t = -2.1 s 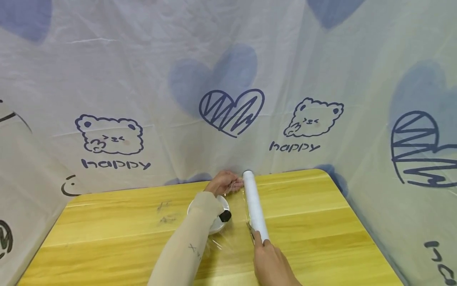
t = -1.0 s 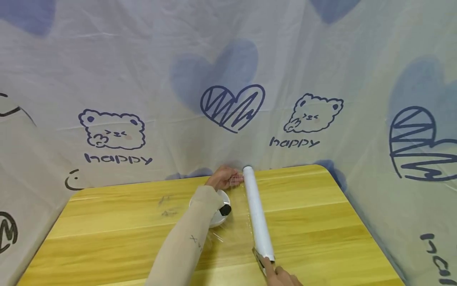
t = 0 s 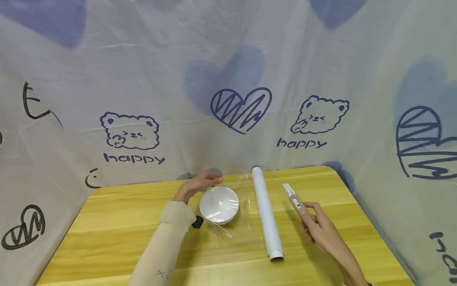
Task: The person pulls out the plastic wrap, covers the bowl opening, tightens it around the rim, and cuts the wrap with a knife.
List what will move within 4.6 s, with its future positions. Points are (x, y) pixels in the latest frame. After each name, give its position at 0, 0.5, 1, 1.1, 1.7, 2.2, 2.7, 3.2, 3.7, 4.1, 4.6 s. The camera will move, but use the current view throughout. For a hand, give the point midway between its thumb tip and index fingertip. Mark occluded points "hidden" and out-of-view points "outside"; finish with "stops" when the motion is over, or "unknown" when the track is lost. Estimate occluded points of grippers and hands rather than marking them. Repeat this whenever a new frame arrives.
grey and white utility knife: (298, 206) (291, 199) (296, 206) (296, 206) (295, 205) (298, 208) (292, 212) stops
left hand: (220, 176) (201, 202) (210, 206) (210, 205) (210, 205) (209, 206) (208, 207) (206, 205) stops
right hand: (294, 204) (287, 197) (291, 193) (292, 194) (292, 196) (296, 198) (278, 197) (224, 239) (228, 212) (227, 211) (231, 212)

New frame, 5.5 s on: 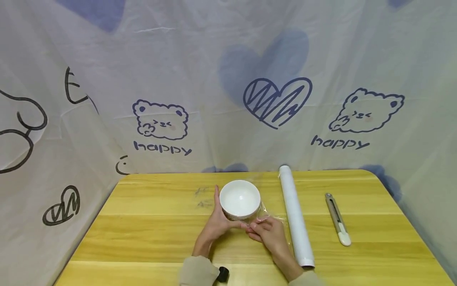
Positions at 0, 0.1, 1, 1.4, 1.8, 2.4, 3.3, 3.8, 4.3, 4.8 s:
right hand: (249, 220) (249, 220) (258, 211) (259, 211) (254, 215) (250, 220) (251, 213) (259, 207) (261, 206) (258, 208)

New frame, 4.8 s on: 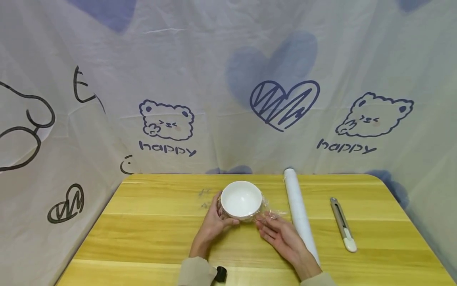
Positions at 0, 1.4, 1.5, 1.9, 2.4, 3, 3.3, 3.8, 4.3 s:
white bowl: (241, 201) (240, 198) (241, 198) (241, 199) (242, 200) (243, 201) (243, 203) (249, 207) (250, 207)
left hand: (229, 202) (231, 198) (232, 199) (231, 200) (231, 201) (231, 205) (233, 204) (235, 206) (235, 212)
right hand: (262, 210) (252, 219) (250, 222) (259, 216) (245, 221) (257, 215) (252, 220) (256, 218) (259, 215)

